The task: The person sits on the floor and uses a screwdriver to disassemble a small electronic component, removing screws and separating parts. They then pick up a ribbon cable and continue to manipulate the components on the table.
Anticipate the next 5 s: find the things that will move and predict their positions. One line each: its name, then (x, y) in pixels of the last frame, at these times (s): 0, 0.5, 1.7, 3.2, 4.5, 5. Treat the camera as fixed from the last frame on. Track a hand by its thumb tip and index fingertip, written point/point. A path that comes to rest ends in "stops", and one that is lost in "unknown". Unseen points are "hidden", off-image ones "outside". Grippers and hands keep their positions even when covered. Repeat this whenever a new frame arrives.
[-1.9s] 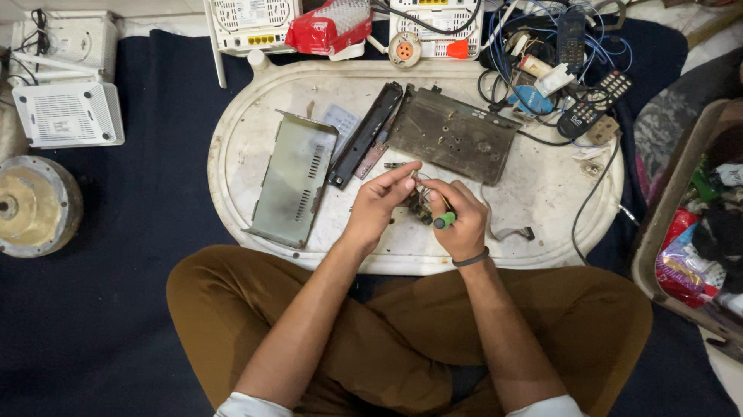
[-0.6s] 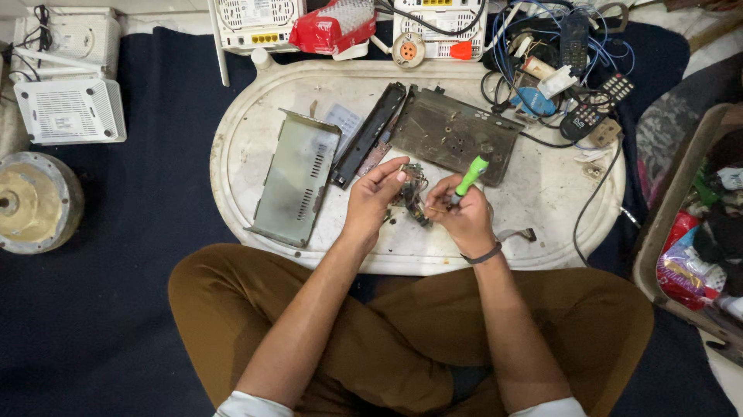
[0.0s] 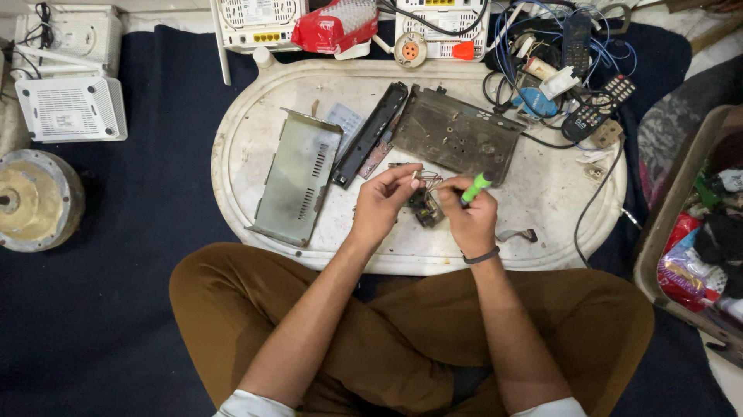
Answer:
green-handled screwdriver: (475, 189) (475, 187) (455, 199) (459, 189) (444, 195) (449, 179)
left hand: (416, 183)/(420, 166) (420, 190)/(424, 171) (423, 193)/(426, 176) (425, 200)/(432, 187) (423, 203)/(428, 191) (423, 193)/(430, 177)
right hand: (440, 191)/(441, 189) (445, 189)/(448, 179) (444, 189)/(447, 184) (443, 195)/(444, 192) (433, 198)/(447, 204) (437, 189)/(439, 191)

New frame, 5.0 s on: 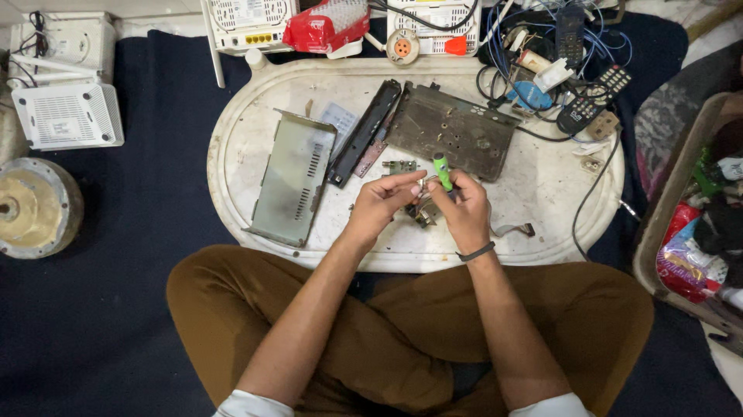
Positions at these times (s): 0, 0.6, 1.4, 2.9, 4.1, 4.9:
green-handled screwdriver: (443, 175) (440, 172) (435, 172) (454, 166) (472, 150) (470, 161)
square brown circuit board with wires: (420, 213) (418, 213) (417, 212) (418, 206) (435, 177) (417, 161)
left hand: (417, 190)/(424, 174) (415, 190)/(418, 183) (418, 191)/(420, 188) (410, 182)/(415, 173) (418, 187)/(417, 160) (396, 174)/(389, 154)
right hand: (431, 185)/(434, 187) (428, 184)/(431, 182) (425, 188)/(427, 188) (432, 189)/(438, 175) (449, 186)/(460, 166) (449, 177)/(454, 170)

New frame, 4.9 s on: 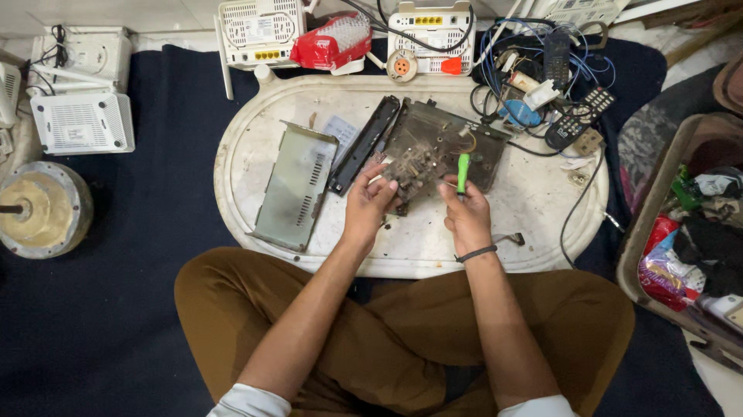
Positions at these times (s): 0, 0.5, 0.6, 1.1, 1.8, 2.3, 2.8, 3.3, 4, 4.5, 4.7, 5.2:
green-handled screwdriver: (462, 174) (472, 171) (477, 172) (450, 181) (456, 188) (427, 196) (419, 192) (405, 207) (462, 175) (474, 174) (471, 174) (452, 181)
square brown circuit board with wires: (413, 174) (432, 174) (438, 173) (422, 199) (429, 214) (434, 219) (442, 218) (450, 218) stops
green circuit board with ports: (398, 205) (398, 205) (398, 205) (396, 192) (387, 193) (405, 211) (400, 218) stops
narrow orange-brown circuit board: (371, 165) (371, 165) (371, 165) (371, 165) (371, 165) (379, 169) (386, 173) (386, 175) (381, 165) (375, 160) (368, 150) (410, 156)
left hand: (394, 186)/(387, 167) (397, 183)/(389, 166) (385, 178)/(377, 160) (398, 224)/(383, 181) (390, 198)/(376, 181) (386, 201)/(378, 184) (380, 197)/(382, 176) (382, 194)/(378, 177) (378, 196)/(380, 184) (355, 183)/(363, 171) (338, 179)/(345, 164) (384, 181)/(378, 165)
right hand: (443, 188)/(447, 182) (454, 184)/(460, 184) (458, 183)/(465, 184) (440, 199)/(442, 197) (451, 203)/(458, 197) (424, 210)/(433, 194) (417, 205)/(425, 191) (409, 219)/(410, 196) (440, 180)/(429, 165) (451, 179)/(447, 161) (452, 178)/(446, 170) (436, 180)/(429, 169)

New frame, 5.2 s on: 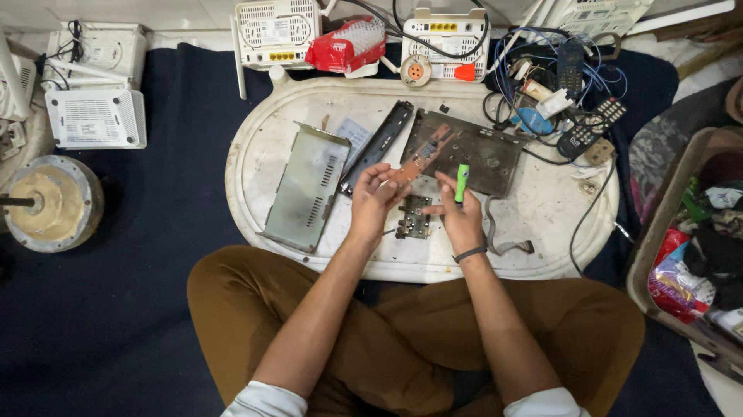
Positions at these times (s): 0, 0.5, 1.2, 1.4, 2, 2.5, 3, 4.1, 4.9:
green-handled screwdriver: (461, 184) (472, 184) (474, 178) (473, 175) (484, 175) (463, 178) (436, 184) (454, 172) (471, 169)
narrow orange-brown circuit board: (420, 159) (425, 157) (455, 181) (454, 173) (457, 173) (431, 192) (419, 184) (435, 181) (445, 183)
long black plastic panel: (377, 146) (377, 146) (377, 146) (377, 146) (377, 146) (377, 146) (377, 146) (390, 154) (389, 162)
left hand: (393, 183)/(387, 167) (398, 185)/(390, 165) (422, 199)/(426, 190) (420, 197)/(426, 191) (419, 199)/(427, 194) (411, 183)/(417, 170) (419, 191)/(417, 162) (383, 193)/(357, 167) (369, 189)/(367, 183)
right hand: (445, 183)/(437, 172) (460, 181)/(450, 177) (451, 184)/(438, 175) (457, 186)/(447, 169) (464, 180)/(450, 170) (439, 190)/(436, 179) (422, 198)/(419, 188) (430, 191)/(438, 186) (454, 183)/(451, 179)

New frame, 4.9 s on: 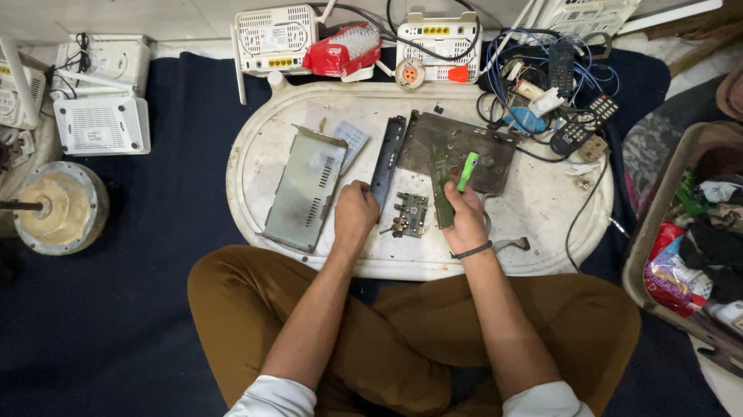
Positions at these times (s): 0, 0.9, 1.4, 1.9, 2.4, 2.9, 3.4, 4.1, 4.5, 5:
green-handled screwdriver: (467, 171) (476, 173) (467, 170) (477, 171) (464, 172) (425, 189) (486, 192) (454, 190) (461, 170) (488, 162)
square brown circuit board with wires: (464, 218) (464, 218) (464, 218) (464, 218) (464, 218) (464, 218) (464, 218) (431, 204) stops
narrow orange-brown circuit board: (441, 185) (456, 181) (443, 181) (452, 173) (438, 181) (407, 197) (393, 200) (403, 215) (415, 219) (413, 216)
long black plastic panel: (385, 166) (400, 137) (401, 147) (373, 161) stops
gray ribbon cable: (496, 244) (496, 244) (496, 244) (496, 244) (496, 244) (496, 244) (475, 237) (454, 230) (446, 199) (455, 190)
left hand: (367, 193)/(365, 187) (386, 177)/(383, 161) (393, 188)/(387, 173) (368, 186)/(361, 177) (365, 193)/(357, 177) (399, 177)/(410, 170) (395, 181)/(392, 173) (413, 196)/(410, 190) (439, 227)/(439, 223) (432, 227)/(430, 224)
right hand: (450, 186)/(447, 181) (465, 189)/(451, 184) (467, 187)/(458, 198) (464, 184)/(460, 178) (448, 187)/(445, 179) (417, 207)/(412, 191) (487, 202)/(495, 194) (454, 203)/(459, 203) (454, 189)/(455, 188) (475, 178)/(468, 171)

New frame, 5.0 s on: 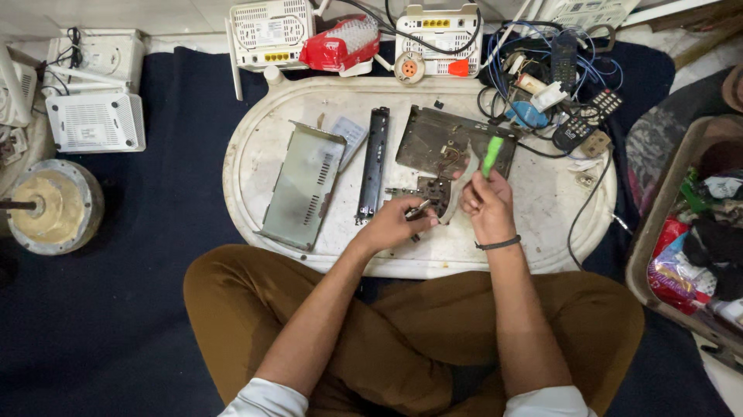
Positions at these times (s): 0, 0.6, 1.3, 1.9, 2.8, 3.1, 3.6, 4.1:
green-handled screwdriver: (491, 158) (542, 165) (525, 186) (443, 214) (442, 212) (439, 211) (441, 207) (442, 205)
narrow orange-brown circuit board: (416, 213) (419, 214) (408, 196) (406, 203) (406, 211) (408, 213) stops
gray ribbon cable: (459, 186) (479, 189) (453, 187) (444, 175) (448, 191) stops
left hand: (435, 224)/(432, 220) (436, 226)/(434, 225) (429, 199)/(431, 199) (404, 176)/(422, 178) (409, 184)/(420, 186) (417, 190)/(421, 186) (418, 193)/(421, 187) (420, 196)/(421, 191)
right hand: (478, 174)/(471, 167) (507, 167)/(515, 167) (507, 167)/(511, 169) (430, 197)/(437, 177) stops

